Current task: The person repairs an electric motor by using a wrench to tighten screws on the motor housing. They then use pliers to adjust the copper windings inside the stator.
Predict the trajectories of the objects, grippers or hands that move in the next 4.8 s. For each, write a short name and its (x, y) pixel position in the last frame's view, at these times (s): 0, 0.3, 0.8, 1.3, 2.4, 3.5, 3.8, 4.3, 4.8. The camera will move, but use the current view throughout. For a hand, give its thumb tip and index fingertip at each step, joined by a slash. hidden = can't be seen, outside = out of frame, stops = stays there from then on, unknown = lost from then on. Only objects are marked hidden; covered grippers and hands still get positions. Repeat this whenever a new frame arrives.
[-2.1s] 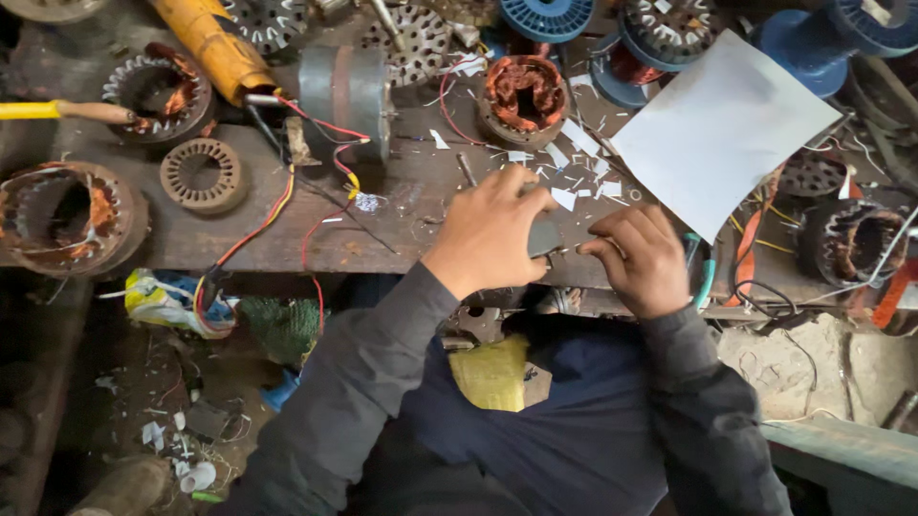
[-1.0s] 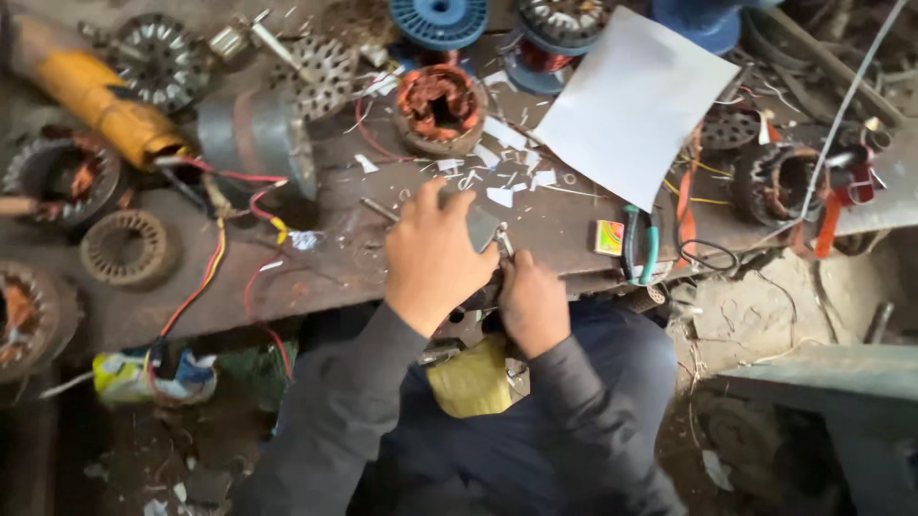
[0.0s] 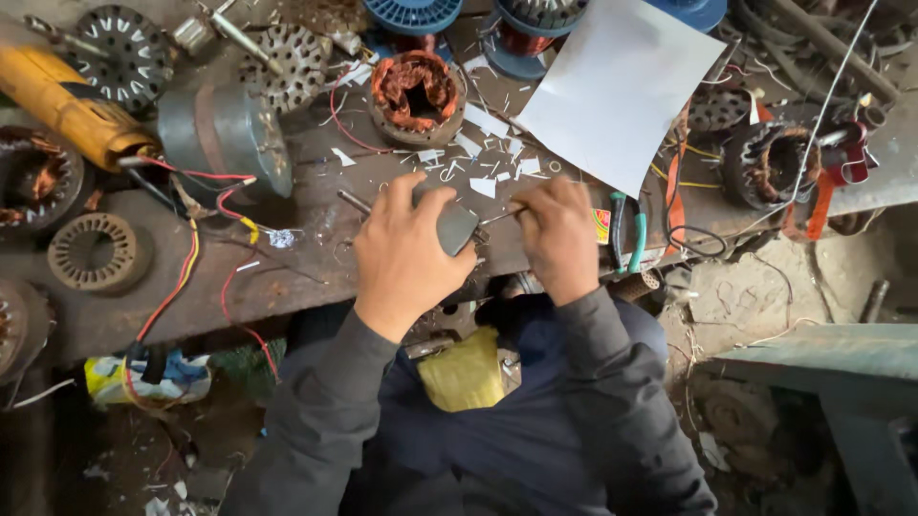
grey motor housing with rusty band and shaft: (427, 226) (439, 230) (437, 231) (443, 232) (424, 232) (429, 239) (429, 245) (431, 242) (442, 240)
small silver open-ended wrench: (505, 215) (508, 215) (512, 214) (516, 214) hidden hidden hidden (527, 217) (528, 211)
left hand: (468, 240)/(451, 190) (477, 248)/(465, 194) (477, 247)/(496, 220) (482, 235)/(494, 216) (465, 192)/(441, 170) (467, 189)/(441, 172) (467, 192)/(441, 175) (465, 187)/(442, 172) (445, 184)/(422, 168)
right hand: (525, 210)/(519, 198) (528, 241)/(518, 212) (577, 251)/(565, 222) (520, 211)/(524, 207) (518, 214)/(505, 203) (516, 223)/(507, 207) (516, 218)/(507, 203) (516, 222)/(507, 196) (493, 206)/(494, 212)

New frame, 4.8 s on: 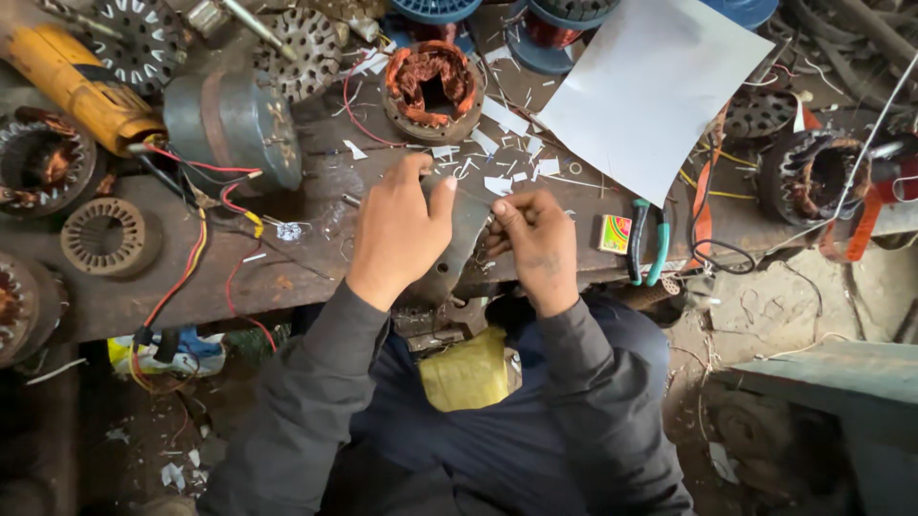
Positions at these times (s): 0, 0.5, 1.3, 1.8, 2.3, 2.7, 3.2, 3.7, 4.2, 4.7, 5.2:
long thin metal bolt: hidden hidden hidden hidden hidden hidden hidden hidden (433, 215) (452, 223) (439, 222)
left hand: (449, 179)/(426, 160) (409, 164)/(403, 171) (406, 177)/(407, 164) (414, 168)/(401, 181) (417, 166)/(405, 171) (413, 173)/(407, 171) (416, 163)/(405, 166) (365, 150)/(365, 152) (386, 198)/(377, 176) (417, 206)/(411, 189) (432, 223)/(417, 196)
right hand: (501, 202)/(502, 208) (493, 218)/(496, 219) (491, 222)/(501, 207) (488, 226)/(494, 211) (488, 224)/(495, 202) (489, 227)/(495, 211) (488, 225)/(495, 210) (462, 262)/(473, 253) (494, 252)/(497, 237) (523, 247)/(527, 229) (502, 255)/(506, 241)

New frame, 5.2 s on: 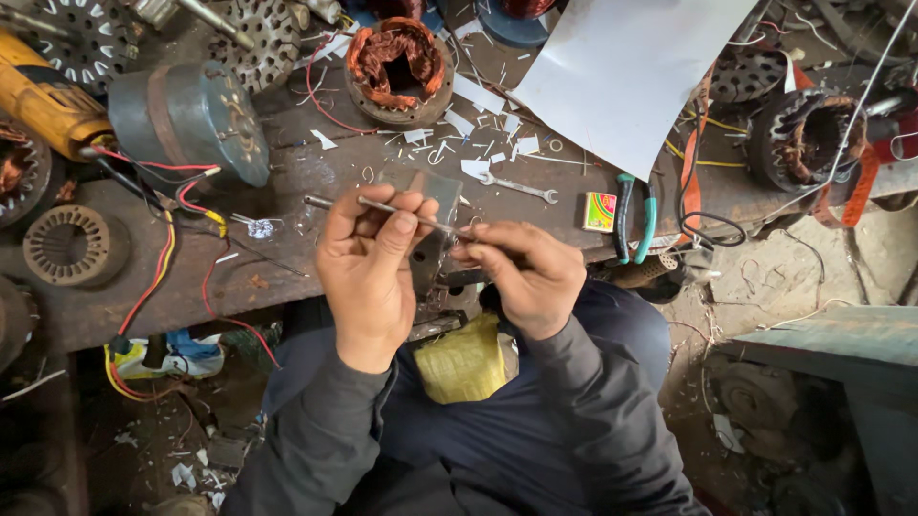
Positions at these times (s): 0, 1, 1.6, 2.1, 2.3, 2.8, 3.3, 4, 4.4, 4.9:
grey motor housing with rusty band and shaft: (416, 231) (416, 231) (416, 231) (416, 231) (416, 231) (416, 231) (394, 226) (402, 213) (408, 208) (407, 206)
small silver open-ended wrench: (519, 186) (519, 186) (519, 186) (519, 186) (519, 186) (519, 186) (519, 186) (514, 211) (485, 220) (483, 217)
long thin metal bolt: (410, 216) (442, 331) (453, 339) (451, 326) (457, 329) (488, 237) (512, 167) (519, 173) stops
left hand: (402, 217)/(384, 190) (412, 352)/(399, 357) (418, 349)/(407, 360) (414, 338)/(391, 361) (413, 336)/(388, 357) (443, 322)/(433, 298) (430, 263)/(342, 231) (433, 248)/(392, 161) (436, 246)/(400, 157) (435, 243)/(403, 156)
right hand: (480, 247)/(483, 233) (479, 319)/(477, 314) (496, 310)/(479, 339) (475, 328)/(482, 323) (473, 311)/(474, 327) (533, 267)/(525, 276) (523, 156)/(540, 152) (526, 219)/(526, 204) (501, 223)/(499, 210) (488, 221)/(486, 212)

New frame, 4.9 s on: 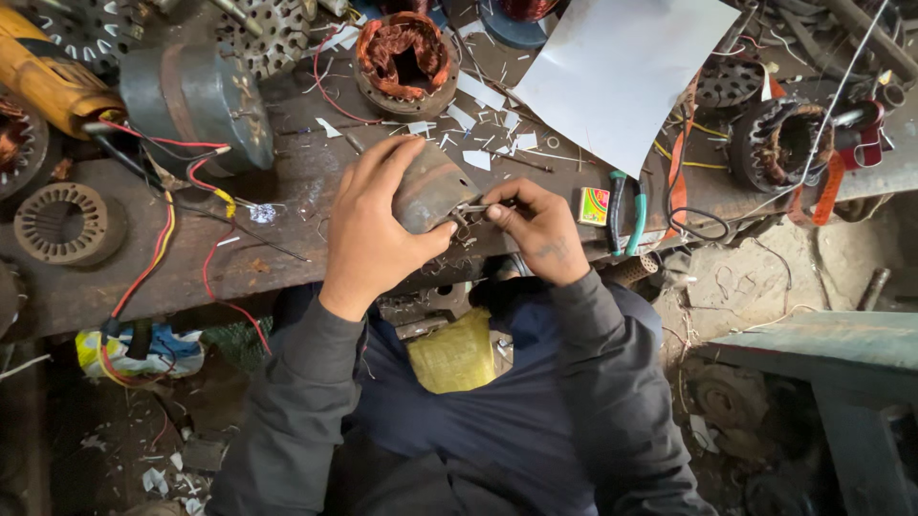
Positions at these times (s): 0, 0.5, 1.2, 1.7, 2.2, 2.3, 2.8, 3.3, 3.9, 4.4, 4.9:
grey motor housing with rusty band and shaft: (422, 189) (429, 187) (429, 177) (449, 188) (447, 185) stops
small silver open-ended wrench: (489, 206) (487, 212) (502, 207) (512, 204) (501, 211) (525, 185) (510, 207) (504, 206) (523, 191) stops
left hand: (445, 227)/(419, 141) (446, 231)/(424, 134) (464, 210)/(436, 125) (486, 203)/(441, 123) (487, 202)/(442, 121) (489, 201)/(448, 120) (488, 202)/(445, 120) (486, 200)/(444, 119) (484, 200)/(443, 123) (486, 201)/(447, 123) (491, 204)/(454, 130)
right hand: (493, 212)/(490, 203) (485, 216)/(492, 209) (499, 202)/(485, 178) (517, 206)/(514, 204) (493, 231)/(504, 233) (521, 180)/(521, 180) (512, 215)/(518, 213) (498, 221)/(511, 225) (529, 196)/(532, 190) (535, 195)/(542, 181) (540, 183)/(534, 182)

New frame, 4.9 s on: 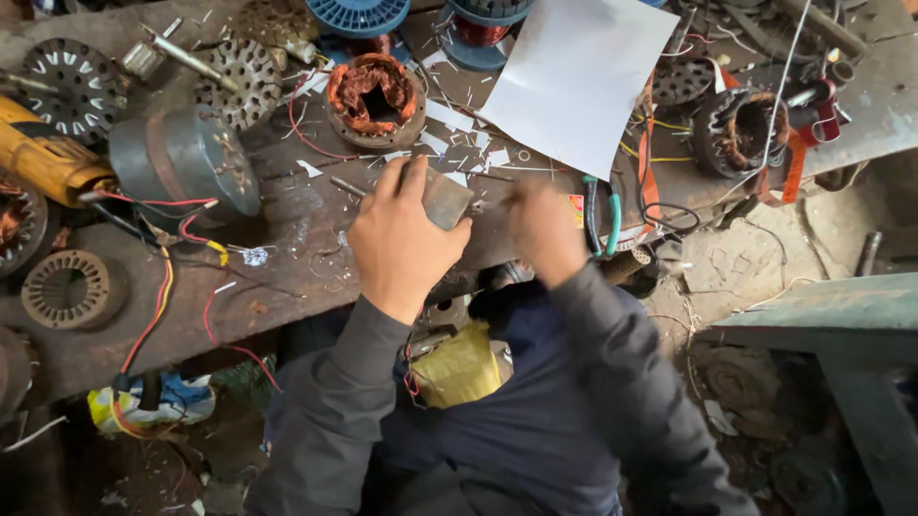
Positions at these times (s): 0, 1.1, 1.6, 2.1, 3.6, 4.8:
small silver open-ended wrench: (499, 205) hidden hidden hidden (493, 236) (495, 236)
right hand: (511, 196)/(505, 196) (542, 224)/(543, 222) (538, 248)/(542, 247) (541, 262)/(546, 264) (509, 270)/(523, 277) (494, 258)/(505, 266)

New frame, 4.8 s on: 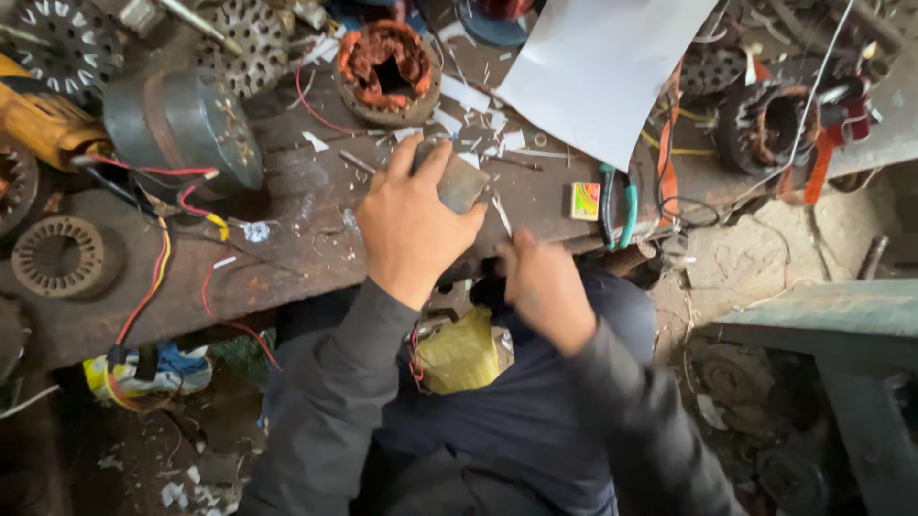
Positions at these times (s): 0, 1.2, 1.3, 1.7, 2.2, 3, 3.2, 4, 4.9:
small silver open-ended wrench: (503, 219) (532, 194) (531, 195) (519, 199) (516, 195) (514, 216) (503, 222) (518, 188) hidden
left hand: (475, 205)/(444, 141) (475, 209)/(422, 130) stops
right hand: (501, 242)/(512, 251) (553, 197)/(547, 183) (551, 197)/(543, 183) (535, 201)/(527, 191) (553, 199)/(540, 182) (539, 245)/(545, 250) (489, 241)/(500, 244) (523, 176)/(517, 168) (539, 223)/(538, 212)

